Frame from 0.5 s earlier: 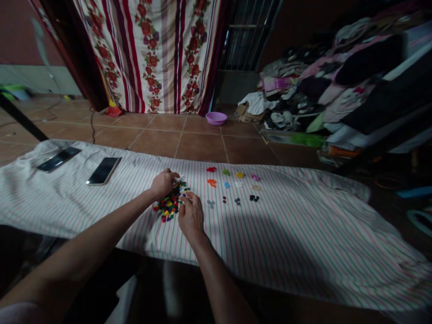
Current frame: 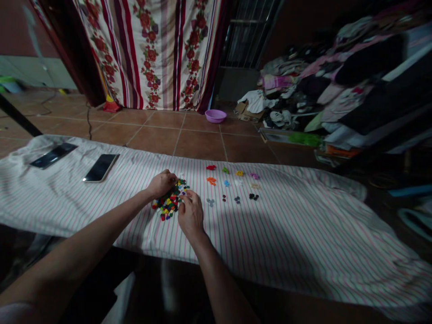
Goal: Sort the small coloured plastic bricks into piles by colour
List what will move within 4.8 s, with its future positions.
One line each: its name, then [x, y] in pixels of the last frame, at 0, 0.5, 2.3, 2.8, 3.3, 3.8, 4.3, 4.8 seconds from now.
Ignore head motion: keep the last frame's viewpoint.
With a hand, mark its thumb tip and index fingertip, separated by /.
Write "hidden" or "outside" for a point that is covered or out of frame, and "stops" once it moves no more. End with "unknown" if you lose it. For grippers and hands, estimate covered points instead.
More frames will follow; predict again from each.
left hand: [173, 182]/[176, 182] [172, 180]/[173, 181] [254, 187]/[256, 187] [250, 185]/[253, 186] [224, 188]/[227, 189] [155, 193]/[159, 193] [158, 210]/[156, 200] [161, 200]/[163, 198]

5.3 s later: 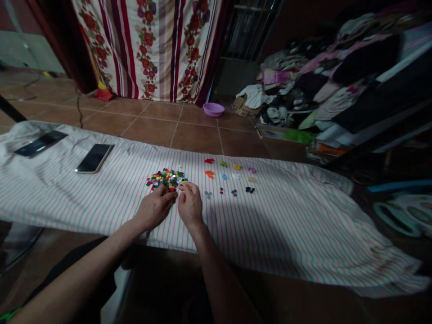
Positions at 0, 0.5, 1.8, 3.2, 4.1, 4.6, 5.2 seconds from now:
black plastic brick: hidden hidden [174, 192] [249, 196] [253, 192] [250, 189] [253, 194]
left hand: [171, 199]/[176, 195] [169, 197]/[171, 196] [163, 208]/[158, 180] [162, 187]/[164, 177] [161, 185]/[159, 173] stops
right hand: [184, 193]/[177, 188] [186, 195]/[178, 189] [180, 198]/[173, 192] [250, 198]/[251, 196] [255, 194]/[254, 191] [247, 188]/[249, 185] [251, 192]/[249, 193]

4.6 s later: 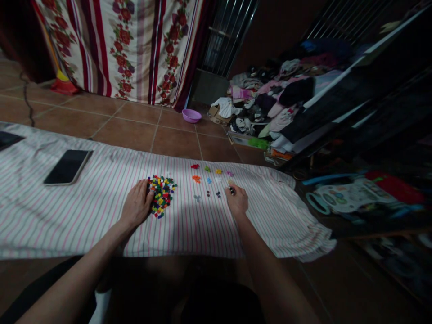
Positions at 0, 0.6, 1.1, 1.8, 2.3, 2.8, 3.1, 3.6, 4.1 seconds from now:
left hand: [151, 193]/[148, 182] [152, 193]/[148, 182] [151, 194]/[148, 182] [152, 194]/[148, 182] [150, 193]/[149, 183] [144, 191]/[148, 181] [144, 191]/[149, 182] [142, 195]/[148, 186] [141, 199]/[148, 188]
right hand: [228, 189]/[229, 186] [232, 193]/[229, 194] [230, 192]/[228, 193] [225, 191]/[225, 194] [235, 192]/[230, 189] [240, 191]/[238, 186] [191, 198]/[186, 196] [166, 205]/[163, 200] [165, 205]/[164, 203]

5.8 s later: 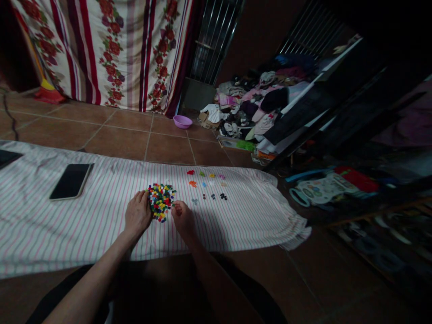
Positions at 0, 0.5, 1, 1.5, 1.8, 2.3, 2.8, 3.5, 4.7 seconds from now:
red plastic brick: [173, 205] [175, 204] [173, 203] [176, 200] [178, 198] [186, 189] [183, 183] [190, 172] [191, 173]
right hand: [174, 209]/[172, 205] [176, 206]/[174, 204] [175, 205]/[173, 202] [176, 202]/[174, 199] [179, 201]/[176, 198] [187, 191]/[185, 189] [184, 186]/[182, 184] [191, 173]/[190, 172] [189, 189]/[185, 187]

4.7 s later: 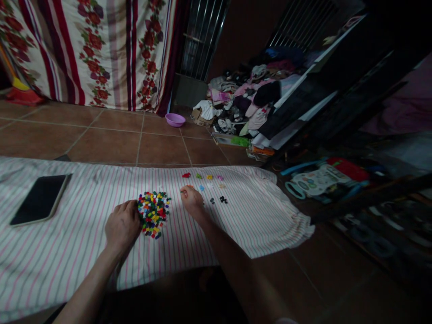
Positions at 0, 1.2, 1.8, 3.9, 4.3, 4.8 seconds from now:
right hand: [184, 194]/[180, 193] [182, 188]/[181, 186] [180, 188]/[182, 186] [229, 181]/[225, 178] [227, 180]/[225, 176] [162, 219]/[155, 218]

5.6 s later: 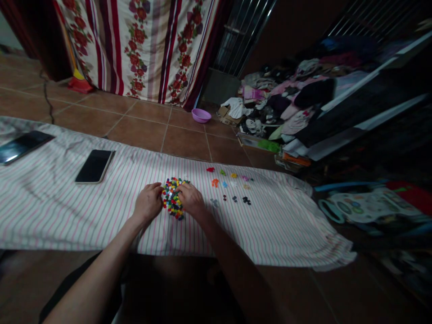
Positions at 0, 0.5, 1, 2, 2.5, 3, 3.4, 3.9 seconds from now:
green plastic brick: hidden [176, 191] [198, 191] [261, 183] [256, 182] stops
right hand: [180, 193]/[175, 194] [180, 195]/[175, 194] [202, 194]/[196, 192] [264, 186]/[260, 184] [260, 185]/[256, 182] [255, 183]/[252, 181] [254, 184]/[253, 182] [259, 183]/[257, 180]

